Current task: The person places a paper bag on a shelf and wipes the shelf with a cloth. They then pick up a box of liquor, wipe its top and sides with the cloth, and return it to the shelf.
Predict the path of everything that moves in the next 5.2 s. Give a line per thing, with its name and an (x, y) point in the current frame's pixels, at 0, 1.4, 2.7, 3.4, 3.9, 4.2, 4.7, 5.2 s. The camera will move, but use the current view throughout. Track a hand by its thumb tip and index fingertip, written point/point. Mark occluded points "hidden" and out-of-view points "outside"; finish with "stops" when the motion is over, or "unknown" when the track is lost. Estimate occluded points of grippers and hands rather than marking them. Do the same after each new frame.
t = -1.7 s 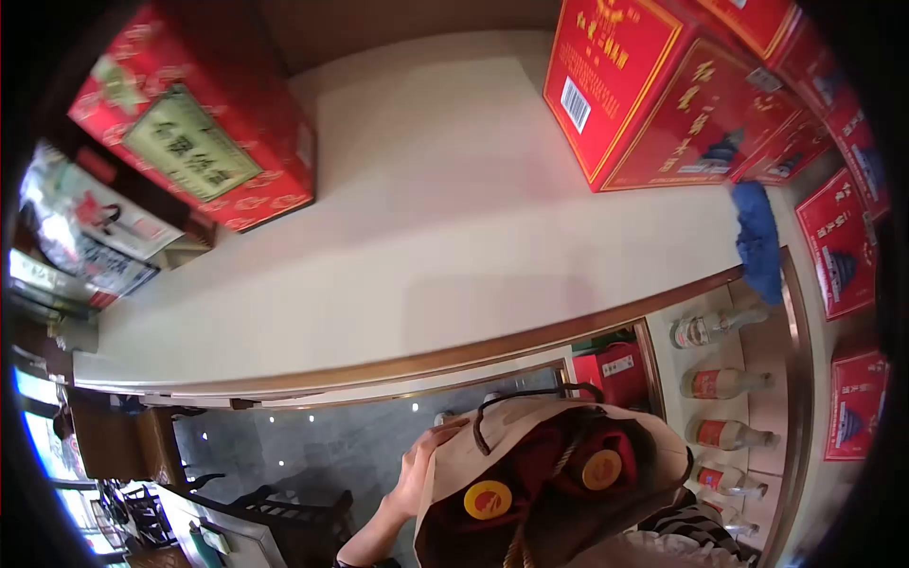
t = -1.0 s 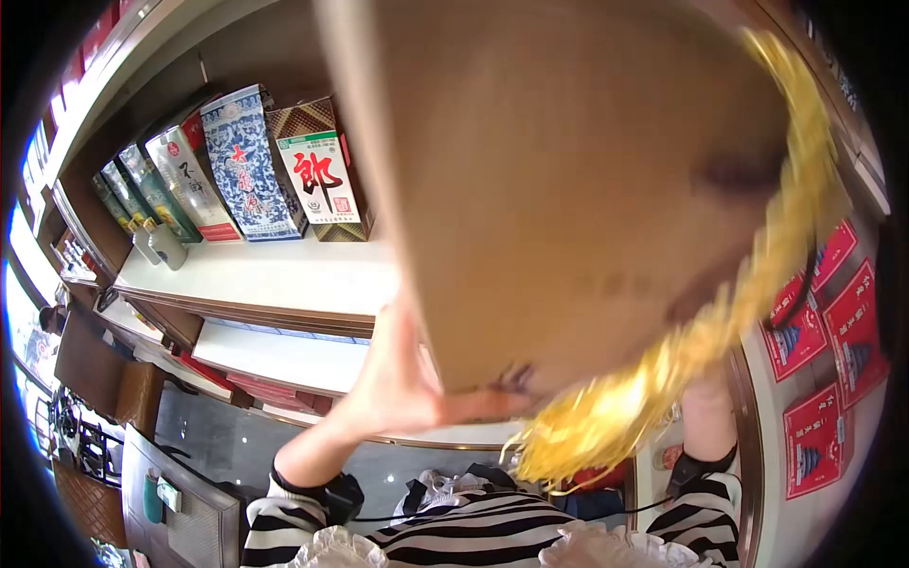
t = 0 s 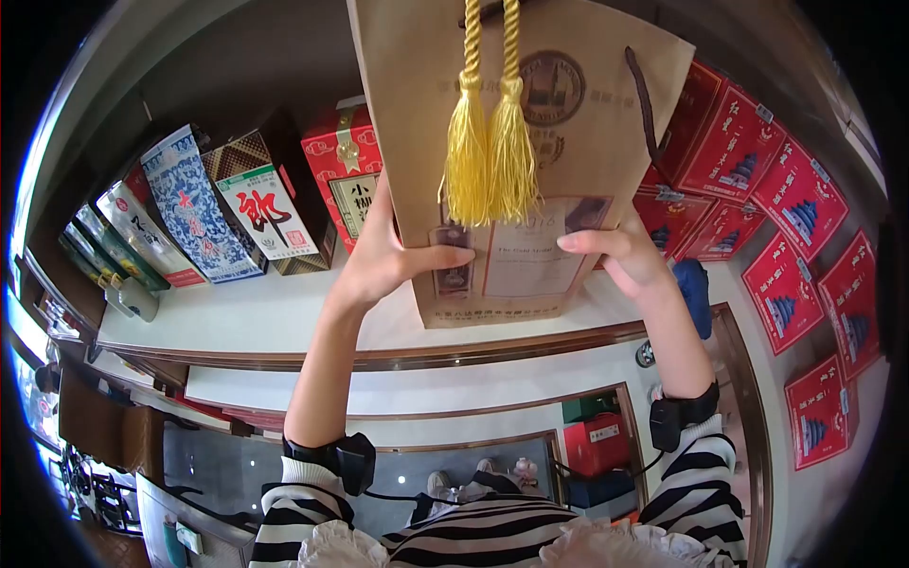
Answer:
brown paper gift bag with yellow tassels: (514, 163) (511, 166) (490, 146) (488, 148) (482, 147) stops
left hand: (464, 261)/(426, 169) (477, 286)/(416, 230) (381, 202)/(309, 181) (368, 186)/(355, 177) stops
right hand: (565, 246)/(559, 184) (523, 268)/(554, 234) (497, 229)/(540, 180) (495, 219)/(537, 180) (486, 210)/(529, 177) (486, 208)/(529, 177) (490, 221)/(535, 174) (491, 217)/(533, 175)

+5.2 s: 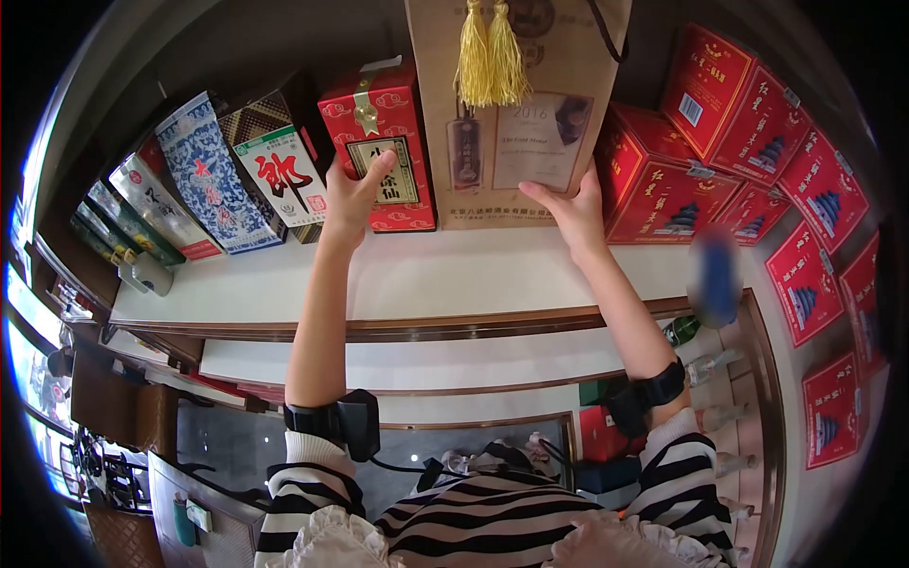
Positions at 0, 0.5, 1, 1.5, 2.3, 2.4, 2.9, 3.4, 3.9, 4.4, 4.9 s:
brown paper gift bag with yellow tassels: (514, 106) (515, 110) (513, 103) (515, 93) (515, 93) (515, 93) (543, 75) (532, 79) (525, 88) (520, 92) (512, 88)
left hand: (391, 153)/(376, 141) (395, 150)/(378, 140) (398, 160)/(341, 136) (316, 263)/(343, 271) (287, 317)/(328, 363) (284, 317)/(326, 363) (283, 314)/(327, 360) (377, 171)/(388, 180) (485, 0)/outside (494, 59)/(466, 36) (426, 106)/(419, 98)
right hand: (522, 184)/(563, 144) (527, 176)/(561, 143) (562, 158)/(570, 141) (558, 205)/(609, 162) (658, 37)/(656, 13) (632, 24)/(625, 4) outside (566, 14)/outside (510, 81)/(513, 48) (481, 161)/(479, 130) (576, 146)/(576, 118)

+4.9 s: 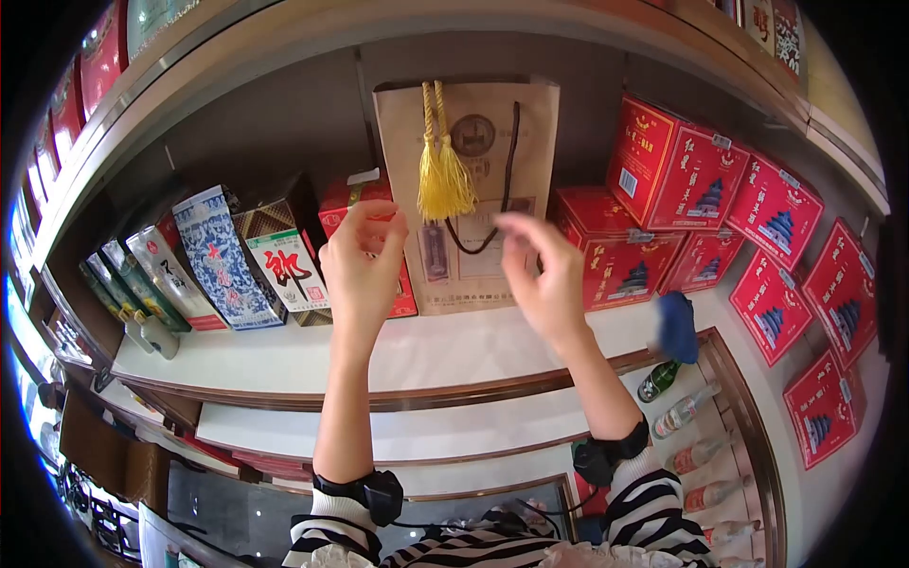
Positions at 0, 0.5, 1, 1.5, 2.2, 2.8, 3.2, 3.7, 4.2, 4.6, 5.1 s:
brown paper gift bag with yellow tassels: (469, 196) (469, 196) (470, 196) (467, 261) (473, 210) (468, 199) stops
left hand: (399, 222)/(393, 215) (356, 74)/(376, 72) (366, 89)/(378, 94) (364, 130)/(350, 126) (363, 66)/(380, 77) (403, 109)/(402, 84) (442, 163)/(414, 129) (445, 232)/(407, 204) (440, 190)/(432, 176) (450, 332)/(448, 326) (385, 359)/(382, 360)
right hand: (513, 244)/(511, 223) (570, 63)/(554, 60) (559, 39)/(563, 44) (573, 61)/(576, 65) (522, 44)/(516, 60) (590, 135)/(575, 109) (709, 306)/(696, 302) (681, 367)/(672, 362) (682, 409)/(676, 404) (691, 364)/(695, 354) (670, 313)/(681, 297)

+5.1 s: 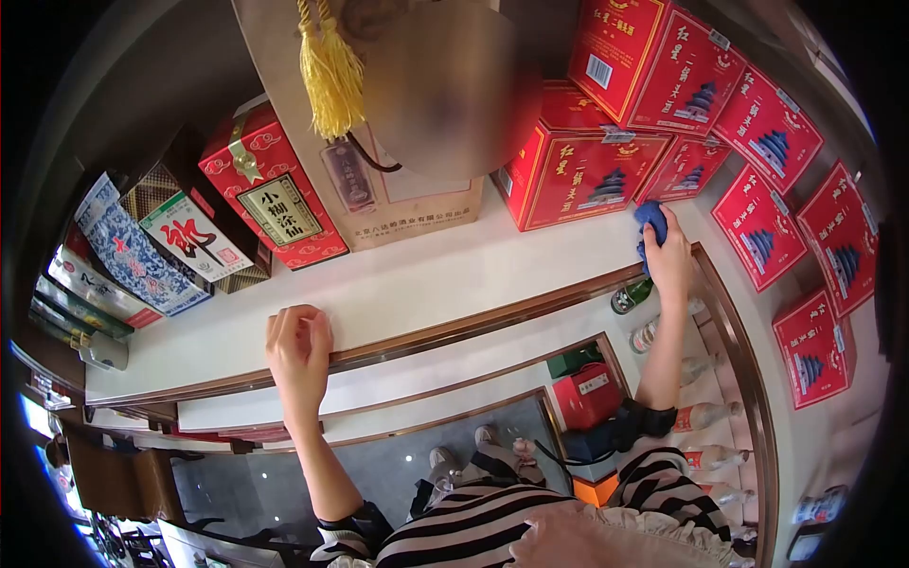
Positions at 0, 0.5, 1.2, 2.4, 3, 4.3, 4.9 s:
blue cloth: (650, 230) (594, 252) (478, 322) (211, 371) (392, 300) (281, 327) (169, 358)
left hand: (316, 319)/(314, 320) (269, 366)/(258, 350) (186, 452)/(174, 454) (171, 499)/(167, 505) (169, 495)/(163, 498) (180, 539)/(176, 545) (182, 544)/(180, 551)
right hand: (652, 227)/(664, 209) (598, 259)/(605, 231) (487, 343)/(479, 300) (211, 385)/(197, 366) (383, 293)/(388, 264) (271, 322)/(268, 294) (174, 367)/(161, 347)

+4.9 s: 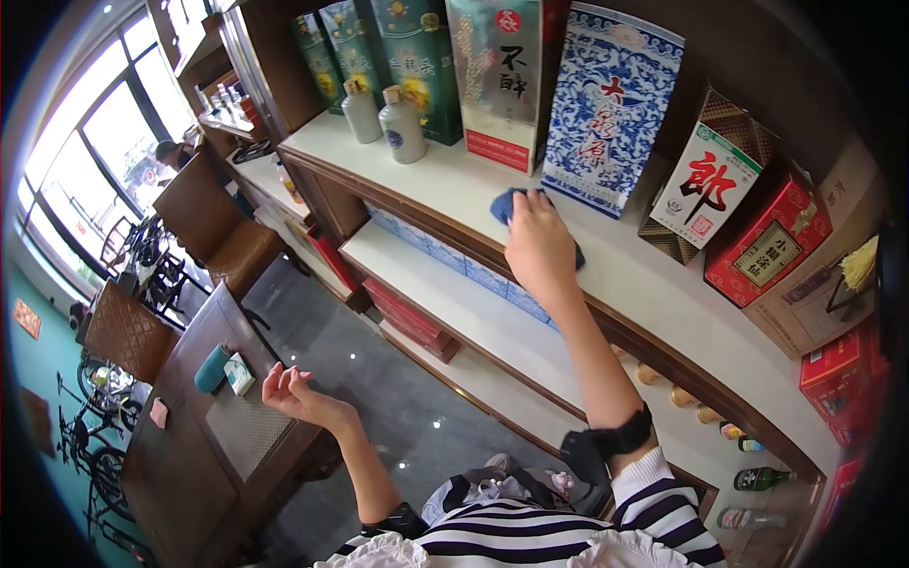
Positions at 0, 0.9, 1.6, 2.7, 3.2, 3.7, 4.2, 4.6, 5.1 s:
blue cloth: (520, 216) (647, 340) (657, 306) (427, 174) (489, 197) (416, 183) (509, 206) (462, 199) (631, 270)
left hand: (290, 372)/(273, 374) (288, 483)/(269, 485) (354, 475)/(331, 476) (278, 244)/(284, 244) (292, 225)/(300, 229) (291, 228)/(298, 229) (288, 235)/(294, 234) (306, 231)/(314, 231) (299, 233)/(310, 234)
right hand: (521, 230)/(524, 199) (664, 322)/(644, 290) (668, 307)/(665, 276) (430, 187)/(427, 164) (495, 191)/(496, 168) (423, 188)/(415, 167) (518, 198)/(519, 175) (458, 220)/(469, 176) (627, 275)/(643, 242)

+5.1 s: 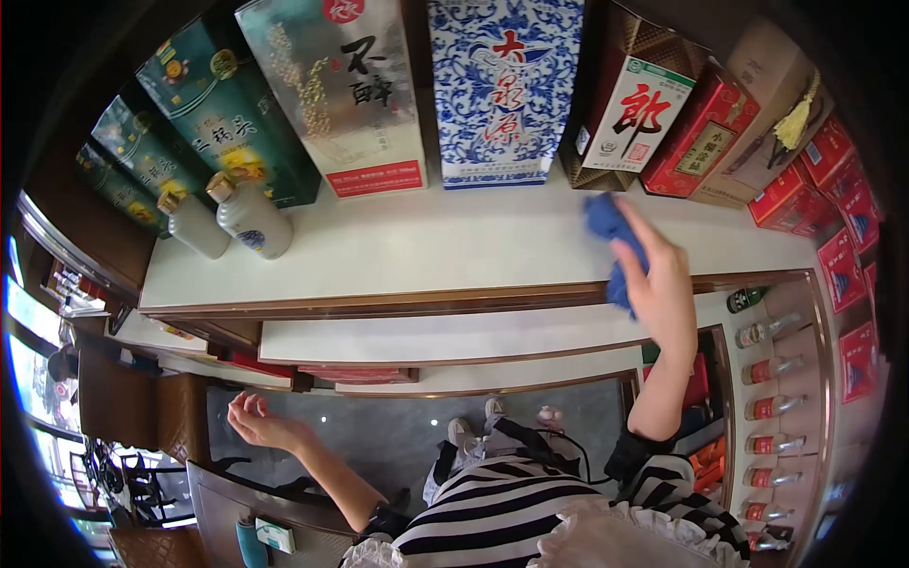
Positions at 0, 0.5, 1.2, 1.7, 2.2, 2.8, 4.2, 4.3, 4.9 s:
blue cloth: (614, 244) (451, 242) (676, 234) (577, 437) (683, 328) (699, 307) outside outside (739, 11)
brown and white Lang liquor box: (636, 114) (636, 114) (636, 114) (636, 114) (637, 108) (641, 117) (588, 147) (587, 139) (591, 135)
left hand: (230, 406)/(238, 397) (252, 390)/(261, 381) (277, 360)/(289, 353) (474, 212)/(456, 157) (685, 102)/(608, 46) (687, 99)/(606, 36) (634, 148)/(513, 52) (635, 138)/(515, 48) (635, 136)/(516, 45)
right hand: (612, 252)/(610, 210) (474, 266)/(464, 239) (673, 259)/(686, 233) (592, 437)/(547, 415) (701, 331)/(674, 294) (719, 313)/(694, 276) outside outside (751, 13)/outside

